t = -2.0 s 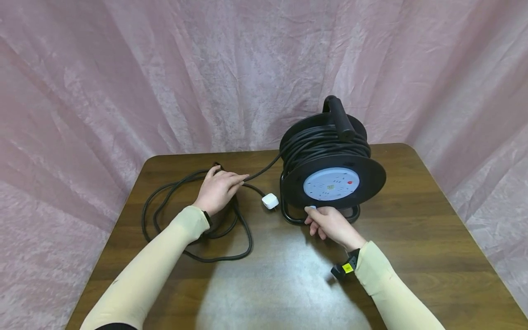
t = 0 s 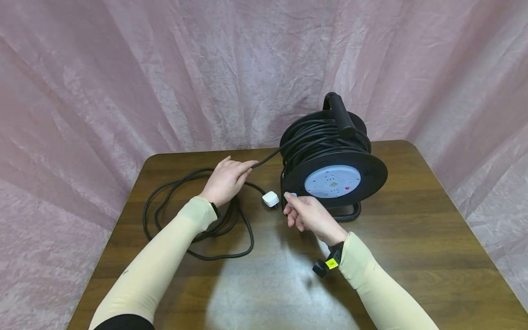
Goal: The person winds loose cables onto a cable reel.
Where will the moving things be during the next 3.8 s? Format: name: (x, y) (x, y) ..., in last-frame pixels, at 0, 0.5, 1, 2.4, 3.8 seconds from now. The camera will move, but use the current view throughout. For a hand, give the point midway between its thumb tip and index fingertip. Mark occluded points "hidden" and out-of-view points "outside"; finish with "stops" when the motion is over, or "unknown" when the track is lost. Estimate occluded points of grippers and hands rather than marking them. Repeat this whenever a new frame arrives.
right hand: (283, 205) (281, 200) (281, 198) (289, 185) (310, 175)

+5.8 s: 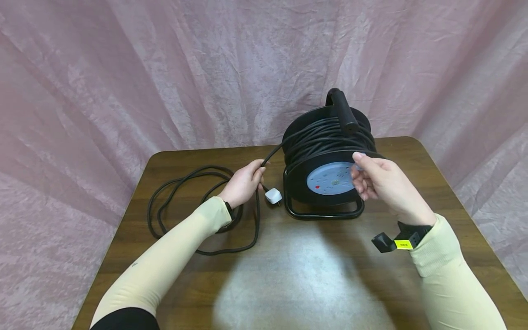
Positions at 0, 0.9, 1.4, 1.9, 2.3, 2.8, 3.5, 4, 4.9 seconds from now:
left hand: (265, 167) (269, 174) (268, 179) (269, 176) (266, 183) (265, 184) (266, 183) (267, 182) (273, 182)
right hand: (350, 169) (361, 172) (364, 174) (367, 176) (369, 179) (368, 182) (372, 191) (369, 196) (363, 202)

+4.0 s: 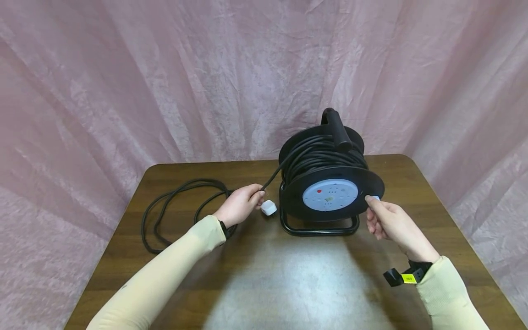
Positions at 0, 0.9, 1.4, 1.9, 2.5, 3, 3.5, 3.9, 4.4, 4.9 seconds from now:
right hand: (363, 211) (357, 216) (351, 219) (345, 222) (341, 224) (335, 227) (328, 227) (323, 229) (313, 227) (310, 228)

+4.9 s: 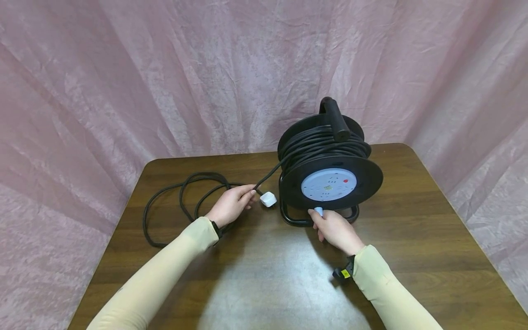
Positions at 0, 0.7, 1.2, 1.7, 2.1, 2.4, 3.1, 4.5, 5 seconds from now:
black cable with white plug: (206, 204) (210, 205) (210, 206) (215, 204) stops
right hand: (310, 219) (301, 219) (298, 219) (288, 215) (285, 213) (282, 211) (280, 208) (280, 194) (283, 189)

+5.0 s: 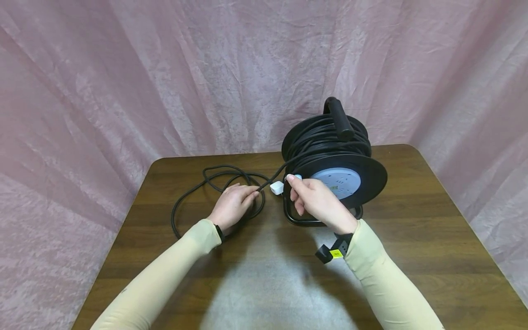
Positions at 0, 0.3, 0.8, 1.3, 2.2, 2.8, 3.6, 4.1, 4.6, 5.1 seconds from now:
left hand: (257, 191) (257, 192) (255, 189) (254, 187) (245, 184) (244, 182) (248, 181) (250, 181) (254, 181) (255, 179)
right hand: (287, 189) (292, 186) (296, 184) (303, 181) (319, 176) (333, 175) (352, 176) (362, 180) (368, 185) (369, 190)

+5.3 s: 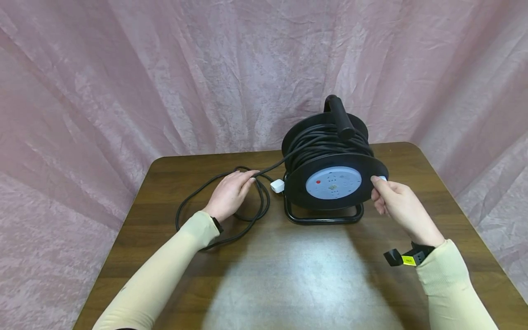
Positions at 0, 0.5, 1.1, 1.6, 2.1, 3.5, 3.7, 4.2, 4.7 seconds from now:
black cable with white plug: (227, 204) (227, 204) (228, 204) (228, 205) (228, 207) (227, 212) (227, 213) (225, 214) (224, 216)
right hand: (370, 190) (369, 194) (364, 200) (359, 204) (352, 208) (332, 215) (329, 215) (320, 216) (316, 216)

